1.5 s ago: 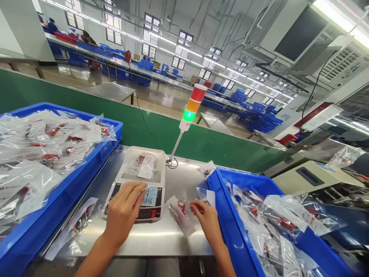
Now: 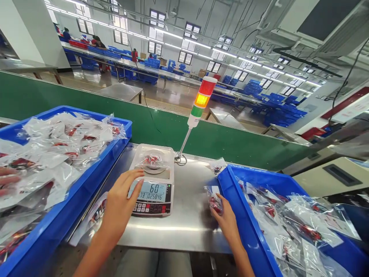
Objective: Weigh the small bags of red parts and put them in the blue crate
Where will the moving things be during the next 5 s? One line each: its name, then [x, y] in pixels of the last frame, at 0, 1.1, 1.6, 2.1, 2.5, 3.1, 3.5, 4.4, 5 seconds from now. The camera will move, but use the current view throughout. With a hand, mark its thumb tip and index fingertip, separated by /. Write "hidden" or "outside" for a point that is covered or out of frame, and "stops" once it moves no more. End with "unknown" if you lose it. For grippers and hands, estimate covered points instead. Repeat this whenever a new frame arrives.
small clear bag of red parts: [214, 201] [150, 158] [148, 158] [148, 158] [148, 157] [145, 150] [153, 160] [153, 160] [128, 134]
small clear bag of red parts: hidden hidden hidden hidden [235, 172] [207, 188] [205, 174] [184, 225] [166, 149]
small clear bag of red parts: hidden hidden hidden hidden hidden [217, 201] [216, 193] stops
right hand: [212, 206]/[215, 195] [167, 162]/[158, 151] unknown

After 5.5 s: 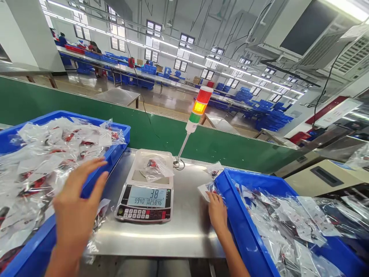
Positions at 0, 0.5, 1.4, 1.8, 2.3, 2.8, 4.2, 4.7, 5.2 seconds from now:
small clear bag of red parts: [101, 213] [101, 213] [101, 213] [101, 213] [101, 215] [95, 202] [153, 166] stops
small clear bag of red parts: [155, 167] [155, 167] [136, 189] [193, 217] [201, 211] stops
small clear bag of red parts: [208, 191] [186, 227] [156, 160] [152, 163] [152, 163] [164, 153] [207, 244] [216, 219] [217, 221]
left hand: [104, 173]/[107, 163] [186, 231]/[179, 212] [127, 172]/[128, 174] [134, 215]/[136, 210] [110, 229]/[105, 210] [100, 209]/[97, 193] [188, 229]/[181, 232] [140, 217]/[136, 220] [129, 161]/[126, 162]
right hand: [210, 201]/[206, 193] [200, 225]/[195, 220] [171, 168]/[162, 165] [196, 218]/[193, 211] [199, 196]/[202, 187] [177, 153]/[172, 155] [221, 230]/[215, 233] [213, 218]/[214, 208] [182, 171]/[181, 176]

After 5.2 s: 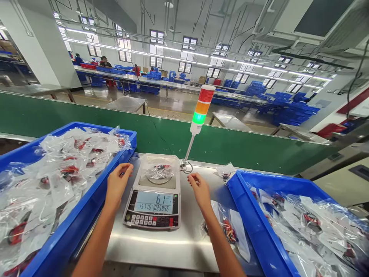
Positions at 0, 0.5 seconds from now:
left hand: [133, 167]/[132, 168] [144, 161]/[141, 163]
right hand: [188, 175]/[188, 180] [178, 162]/[180, 172]

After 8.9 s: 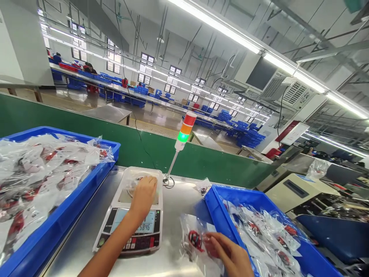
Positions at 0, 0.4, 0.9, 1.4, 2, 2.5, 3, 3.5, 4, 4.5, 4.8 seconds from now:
small clear bag of red parts: [135, 187] [108, 176] [82, 230] [78, 230] [79, 229] [142, 170] [144, 186] stops
small clear bag of red parts: hidden [148, 180] [142, 184] [142, 184] [142, 184] [190, 188] [184, 267] [175, 264] [165, 256] [170, 250] [164, 257]
left hand: [154, 181]/[157, 180] [92, 166]/[96, 168] [62, 230]/[63, 233] [59, 231]/[57, 232] [60, 230]/[58, 230] [142, 170]/[142, 164] unknown

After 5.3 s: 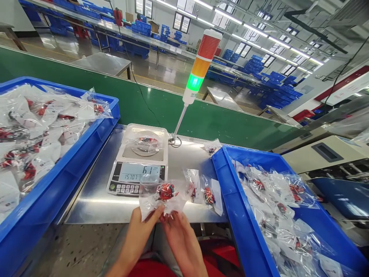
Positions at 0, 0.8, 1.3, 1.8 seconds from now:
small clear bag of red parts: [164, 195] [215, 224] [194, 233] [172, 241]
left hand: [166, 206]/[162, 210] [154, 208]/[155, 208] [152, 204]/[155, 210] [148, 200]/[158, 202]
right hand: [177, 212]/[172, 209] [208, 216]/[206, 213] unknown

